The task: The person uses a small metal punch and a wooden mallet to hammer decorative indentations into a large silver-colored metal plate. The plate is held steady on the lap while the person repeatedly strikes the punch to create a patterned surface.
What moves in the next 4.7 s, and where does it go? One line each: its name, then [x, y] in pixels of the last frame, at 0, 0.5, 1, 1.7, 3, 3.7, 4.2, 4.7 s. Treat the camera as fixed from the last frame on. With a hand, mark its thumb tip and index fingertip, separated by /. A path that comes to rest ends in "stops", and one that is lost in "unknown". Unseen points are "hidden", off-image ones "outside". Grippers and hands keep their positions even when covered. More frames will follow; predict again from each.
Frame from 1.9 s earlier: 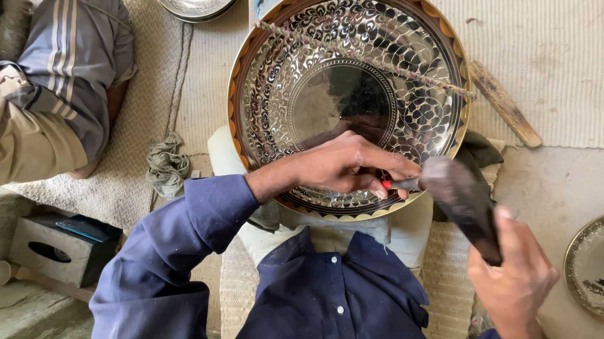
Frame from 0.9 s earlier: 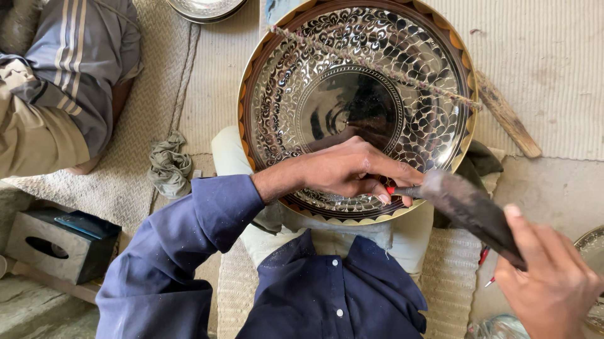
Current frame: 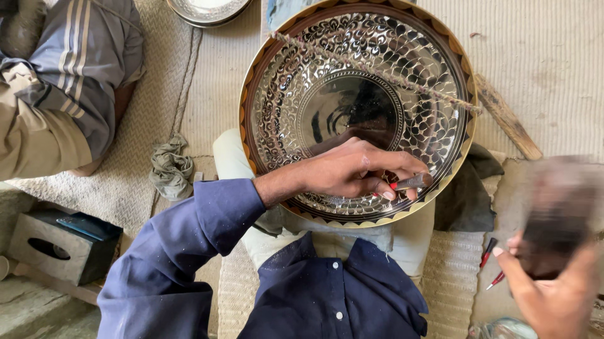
dark wooden mallet: [557, 218] [492, 206] [537, 209] [516, 194] [496, 197] [497, 243] [510, 205] [476, 209]
left hand: [383, 189]/[429, 169] [392, 189]/[432, 166] [389, 189]/[428, 161] [400, 191]/[434, 166] [399, 193]/[435, 171] [400, 195]/[438, 167] [395, 189]/[435, 177] [392, 186]/[435, 177]
right hand: [504, 252]/[547, 228] [490, 244]/[529, 216] [488, 239]/[530, 217] [512, 227]/[545, 188] [507, 232]/[548, 188] [434, 230]/[482, 225] [470, 244]/[518, 213] [498, 244]/[520, 214]

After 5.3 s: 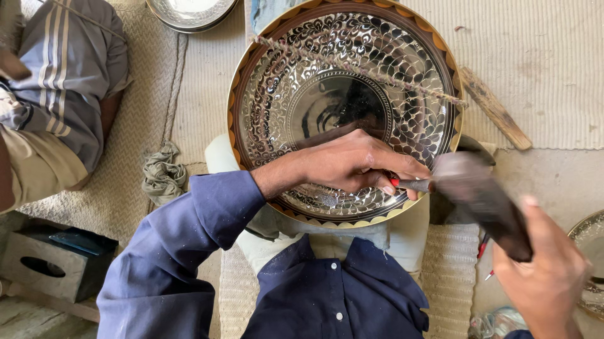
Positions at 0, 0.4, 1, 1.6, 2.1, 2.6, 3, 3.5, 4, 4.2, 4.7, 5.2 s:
small metal punch with red band: [410, 185] [412, 182] [415, 205] [415, 207] [415, 207] [418, 208] [414, 197] [357, 160] [330, 168] [326, 166] [338, 174] [338, 177]
dark wooden mallet: [483, 204] [500, 208] [512, 244] [525, 249] [481, 237] [547, 258] [476, 224] [483, 232] [451, 182] [421, 165] [409, 142] [406, 145]
left hand: [386, 181]/[431, 172] [388, 184]/[432, 171] [396, 210]/[438, 203] [393, 211]/[438, 203] [394, 211]/[440, 206] [396, 212]/[441, 206] [397, 211]/[441, 193] [359, 177]/[367, 143] [342, 184]/[328, 154] [341, 181]/[325, 155] [350, 183]/[342, 156] [346, 184]/[335, 161]
right hand: [495, 234]/[532, 200] [495, 238]/[541, 210] [472, 255]/[553, 254] [480, 260]/[545, 238] [494, 266]/[517, 244] [509, 263]/[543, 242] [498, 265]/[512, 239] [416, 233]/[453, 210] [441, 220]/[468, 184] [443, 206]/[454, 148] [469, 164]/[425, 121] [464, 166]/[426, 116]

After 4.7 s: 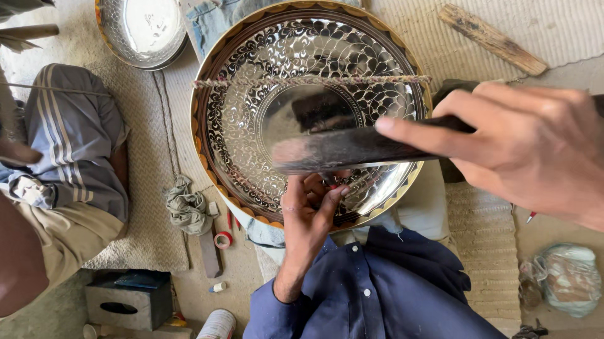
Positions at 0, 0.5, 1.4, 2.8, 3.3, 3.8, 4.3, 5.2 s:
dark wooden mallet: [377, 144] [380, 142] [384, 127] [372, 119] [394, 78] [384, 146] [387, 128] [386, 147]
right hand: [453, 145]/[382, 125] [451, 144]/[389, 111] [461, 152]/[395, 112] [458, 143]/[390, 97] [443, 145]/[403, 88] [466, 152]/[392, 115] [466, 155]/[399, 112] [466, 147]/[397, 110]

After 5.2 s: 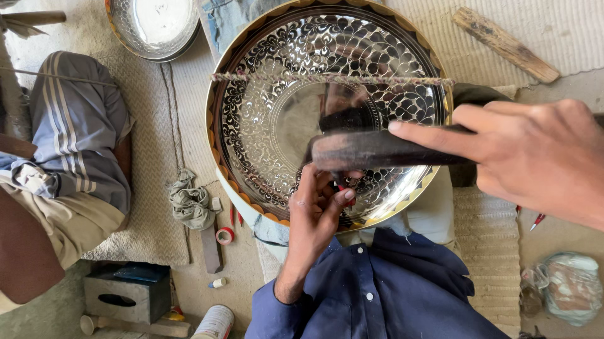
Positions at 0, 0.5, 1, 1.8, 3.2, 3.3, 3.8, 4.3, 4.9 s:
small metal punch with red band: [339, 181] [339, 180] [382, 176] [403, 215] [404, 204] [408, 201] [405, 204] [411, 202] [393, 173]
dark wooden mallet: [396, 147] [391, 146] [511, 208] [498, 229] [496, 193] [564, 188] [497, 195] [531, 190] [514, 172]
left hand: [349, 189]/[339, 166] [349, 190]/[334, 170] [379, 199]/[399, 157] [382, 222]/[427, 209] [394, 216]/[427, 193] [392, 214]/[428, 194] [393, 216]/[425, 194] [389, 211]/[429, 196] [389, 201]/[406, 152]
right hand: [478, 150]/[410, 110] [475, 144]/[406, 114] [443, 225]/[489, 195] [507, 258]/[528, 250] [543, 229]/[534, 189] [520, 229]/[545, 196] [528, 226]/[544, 188] [520, 228]/[564, 170] [443, 200]/[484, 181]

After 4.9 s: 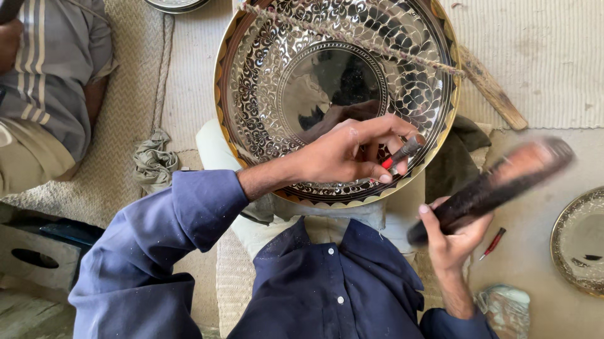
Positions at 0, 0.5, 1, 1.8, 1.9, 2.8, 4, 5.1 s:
small metal punch with red band: [400, 154] [399, 174] [398, 174] [398, 170] [403, 168] [405, 169] [400, 151] [402, 153]
dark wooden mallet: [493, 189] [570, 248] [465, 180] [463, 170] [517, 148] [508, 158] [521, 136] [500, 141]
left hand: [389, 182]/[418, 135] [385, 190]/[419, 162] [387, 192]/[420, 165] [388, 189]/[411, 160] [387, 189]/[415, 153] [393, 188]/[424, 157] [394, 175]/[415, 136] [392, 173]/[414, 134]
right hand: [424, 206]/[465, 195] [519, 231]/[567, 222] [506, 222]/[518, 192] [504, 203]/[525, 155] [503, 200]/[528, 160] [501, 205]/[522, 161] [501, 188]/[522, 162] [514, 184]/[519, 148]

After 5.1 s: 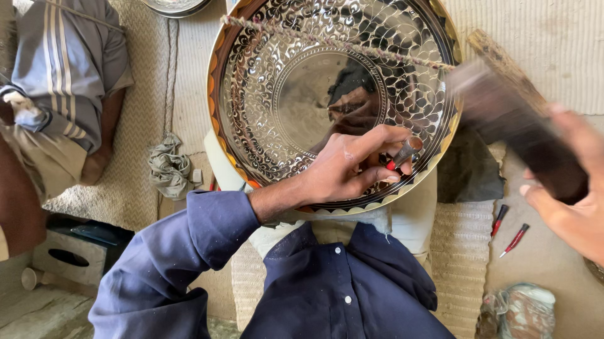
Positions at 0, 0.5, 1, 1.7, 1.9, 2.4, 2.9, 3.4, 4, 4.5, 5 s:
small metal punch with red band: [402, 155] [403, 156] [403, 158] [394, 150] [397, 150] [391, 143] [391, 146] [395, 143] [384, 138] stops
dark wooden mallet: [519, 132] [503, 131] [469, 150] [597, 159] [508, 115] [507, 88] [450, 127] [498, 89] [457, 108] [474, 96] [468, 98]
left hand: [393, 175]/[413, 135] [388, 173]/[411, 139] [391, 171]/[414, 139] [391, 168]/[399, 133] [391, 169]/[404, 132] [389, 166]/[395, 132] [390, 164]/[394, 133] [389, 162]/[398, 130] [390, 156]/[392, 124] [384, 155]/[383, 124] [385, 155]/[387, 126]
right hand: [536, 179]/[540, 139] [523, 186]/[541, 111] [518, 191]/[504, 128] [504, 187]/[566, 163] [524, 174]/[556, 135] [519, 153]/[560, 69] [528, 162]/[491, 103] [523, 157]/[548, 71] [511, 155]/[506, 98] [515, 139]/[532, 77] [515, 152]/[510, 73]

